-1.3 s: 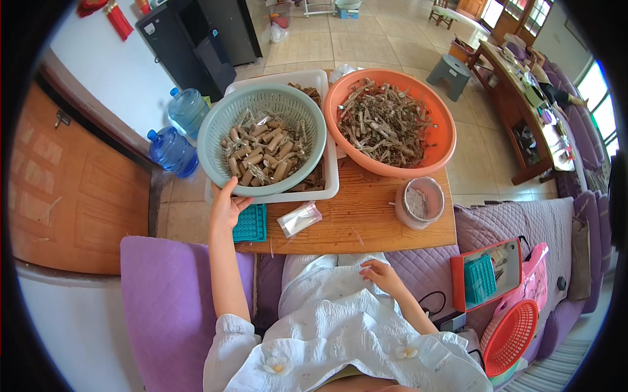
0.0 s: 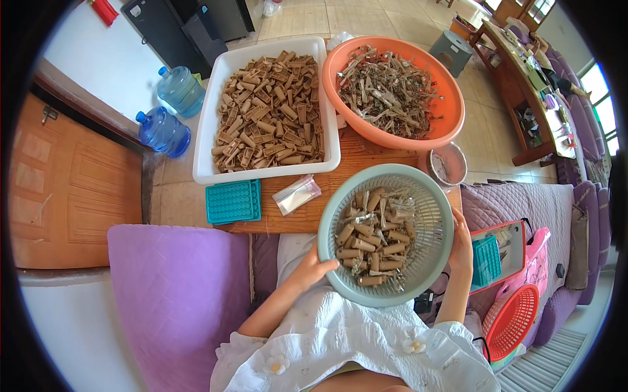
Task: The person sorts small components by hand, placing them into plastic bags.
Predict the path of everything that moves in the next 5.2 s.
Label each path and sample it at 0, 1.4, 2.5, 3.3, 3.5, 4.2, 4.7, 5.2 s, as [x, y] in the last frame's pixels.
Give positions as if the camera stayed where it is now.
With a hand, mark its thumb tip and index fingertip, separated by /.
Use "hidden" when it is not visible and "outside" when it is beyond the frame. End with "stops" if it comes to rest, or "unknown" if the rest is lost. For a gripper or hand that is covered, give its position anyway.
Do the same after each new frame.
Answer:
small clear plastic bag: hidden hidden [324, 210] [388, 244] [379, 254] [320, 212] [319, 207] [324, 220]
brown plastic tube piece: hidden hidden hidden [394, 203] [390, 202] [368, 201] [358, 220] [353, 215]
thin metal clip strip: hidden hidden hidden [396, 224] [381, 224] [348, 220] [339, 205] [345, 235]
left hand: [337, 263]/[332, 233] [267, 194]/[270, 179] [320, 223]/[320, 219] [381, 247]/[382, 228] [370, 247]/[372, 235] [330, 216]/[333, 214] [315, 206]/[323, 197] [328, 222]/[335, 224]
right hand: [464, 221]/[452, 208] [410, 233]/[407, 219] [356, 210]/[365, 200] [406, 211]/[406, 204] [404, 212]/[402, 202] [380, 212]/[369, 198] [350, 234]/[349, 211] [373, 207]/[350, 203]

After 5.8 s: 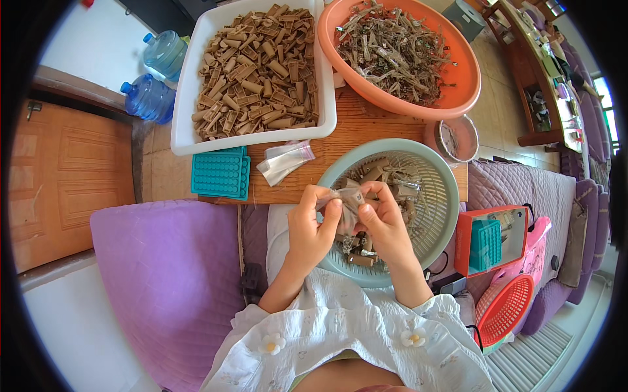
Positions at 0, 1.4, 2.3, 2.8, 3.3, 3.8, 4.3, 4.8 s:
small clear plastic bag: [343, 208] [345, 212] [344, 225] [355, 220] [346, 200] [344, 204] [344, 212] [339, 215]
brown plastic tube piece: [353, 199] [364, 208] [346, 225] [346, 213] [346, 202] [344, 207] [347, 222] [340, 223]
left hand: [337, 201]/[331, 196] [356, 226]/[351, 193] [363, 238]/[368, 214] [360, 225]/[364, 204] [355, 212]/[337, 178] [349, 211]/[344, 194] [344, 206]/[334, 185] [333, 195]/[328, 194]
right hand: [361, 204]/[359, 191] [364, 212]/[368, 197] [355, 235]/[359, 214] [356, 237]/[359, 218] [350, 202]/[340, 190] [349, 201]/[338, 182] [349, 200]/[335, 193] [341, 211]/[335, 200]

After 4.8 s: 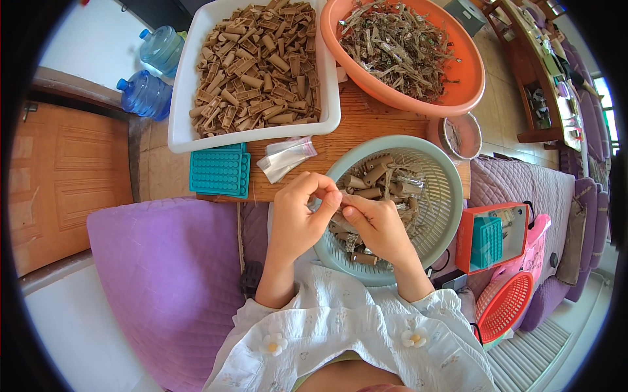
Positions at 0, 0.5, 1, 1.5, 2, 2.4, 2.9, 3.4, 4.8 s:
small clear plastic bag: [343, 214] [345, 214] [345, 211] [341, 214] [351, 217] [357, 221] [374, 244] [409, 214] hidden
brown plastic tube piece: [344, 221] [346, 218] [348, 215] [347, 218] [347, 221] [355, 225] [370, 248] [407, 218] hidden
thin metal clip strip: hidden hidden hidden hidden [361, 220] [364, 223] [378, 244] [412, 216] hidden
left hand: [337, 193]/[332, 193] [336, 198]/[343, 190] [279, 183]/[278, 181] [333, 203]/[338, 198] [295, 198]/[295, 189] [336, 198]/[336, 201] [342, 218]/[342, 220] [366, 218]/[359, 213] [270, 152]/[267, 151]
right hand: [346, 209]/[339, 198] [347, 206]/[340, 186] [354, 211]/[346, 192] [345, 217]/[341, 202] [368, 202]/[348, 190] [369, 203]/[348, 190] [403, 206]/[389, 233] [444, 201]/[425, 217] [460, 178]/[443, 166]

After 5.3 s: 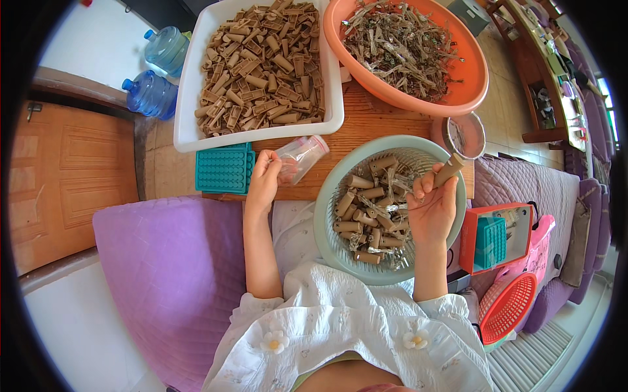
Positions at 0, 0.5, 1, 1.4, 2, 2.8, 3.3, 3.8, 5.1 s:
small clear plastic bag: [291, 165] [314, 160] [306, 173] [337, 227] [350, 200] [345, 199] [353, 210] [354, 213] [355, 198]
brown plastic tube piece: [447, 170] [437, 171] [430, 171] [410, 168] [357, 193] [376, 192] [357, 210] [358, 210] [348, 206]
thin metal clip strip: [412, 199] [404, 206] [394, 207] [376, 211] [340, 202] [353, 208] [353, 218] [349, 220] [359, 209]
thin stack of clear plastic bags: [302, 157] [315, 158] [327, 166] stops
left hand: [281, 161]/[279, 160] [318, 183]/[309, 166] [305, 185]/[295, 155] [322, 227]/[313, 175] [343, 209]/[330, 195] [340, 214]/[330, 190] [358, 228]/[355, 198] [366, 226]/[359, 193] [357, 219]/[347, 186]
right hand: [456, 177]/[437, 166] [448, 177]/[427, 169] [441, 176]/[420, 170] [424, 172]/[396, 168] [359, 200]/[354, 179] [384, 203]/[389, 186] [373, 207]/[378, 203] [364, 203]/[372, 195] [365, 215]/[358, 176]

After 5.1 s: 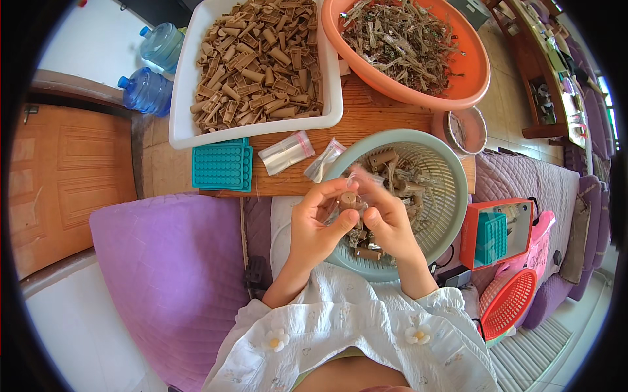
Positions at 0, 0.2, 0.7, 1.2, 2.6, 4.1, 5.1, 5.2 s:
small clear plastic bag: [355, 194] [358, 195] [350, 209] [343, 219] [353, 216] [379, 225] [368, 224] [367, 224]
brown plastic tube piece: [348, 202] [351, 200] [349, 204] hidden [355, 215] [387, 231] [376, 231] [374, 230]
thin metal clip strip: [359, 205] [361, 203] hidden hidden [347, 222] [372, 228] [362, 228] [360, 228]
left hand: [358, 215]/[348, 182] [361, 215]/[350, 181] [339, 209]/[326, 183] [331, 205]/[332, 198] [275, 200]/[281, 195] [363, 205]/[356, 212] [354, 197]/[356, 200] [350, 195]/[354, 197]
right hand: [366, 211]/[359, 171] [366, 191]/[352, 168] [363, 203]/[340, 182] [341, 225]/[329, 208] [370, 207]/[357, 194] [387, 217]/[372, 209] [375, 214]/[360, 201] [372, 213]/[357, 200]

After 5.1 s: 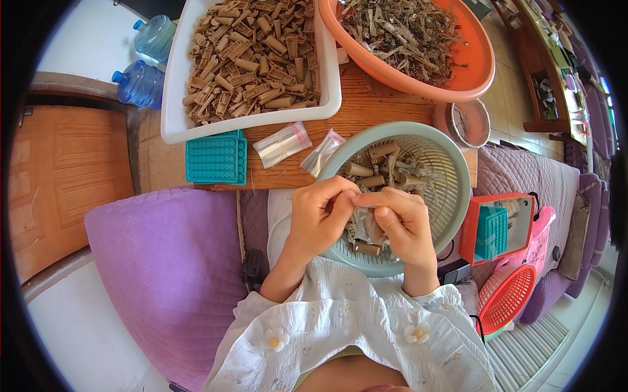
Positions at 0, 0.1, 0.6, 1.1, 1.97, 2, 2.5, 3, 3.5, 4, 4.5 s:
small clear plastic bag: [367, 221] [365, 221] [385, 236] hidden hidden hidden hidden hidden hidden hidden hidden
brown plastic tube piece: [375, 228] [373, 227] [392, 244] hidden hidden hidden hidden hidden hidden hidden hidden
thin metal clip strip: [360, 225] [358, 225] [375, 241] hidden hidden hidden hidden hidden hidden hidden hidden
thin stack of clear plastic bags: [323, 152] [323, 152] [323, 152] [323, 152] [322, 150] [321, 151] [299, 148] [294, 163] stops
small clear plastic bag: hidden hidden hidden hidden hidden hidden [284, 152] [262, 166] [367, 200] [342, 186] [341, 187]
brown plastic tube piece: hidden hidden hidden hidden [400, 168] [410, 172] [433, 174] [423, 164] [375, 164] [358, 180] [384, 161]
thin metal clip strip: hidden hidden hidden hidden hidden hidden [397, 189] [393, 201] [374, 207] [350, 201] [372, 174]
left hand: [352, 192]/[354, 195] [347, 190]/[352, 193] [352, 197]/[359, 196] [290, 166]/[291, 162] [312, 163]/[302, 164] [312, 163]/[302, 166] [278, 164]/[276, 156] [265, 176]/[264, 170] [370, 219]/[365, 200] [348, 201]/[338, 193] [341, 205]/[325, 180]
right hand: [374, 211]/[358, 198] [370, 209]/[355, 196] [413, 195]/[396, 211] [430, 193]/[447, 171] [380, 183]/[381, 166] [389, 179]/[391, 162] [431, 179]/[423, 154] [420, 167]/[405, 153] [388, 166]/[358, 159] [353, 193]/[345, 164] [391, 179]/[386, 152]

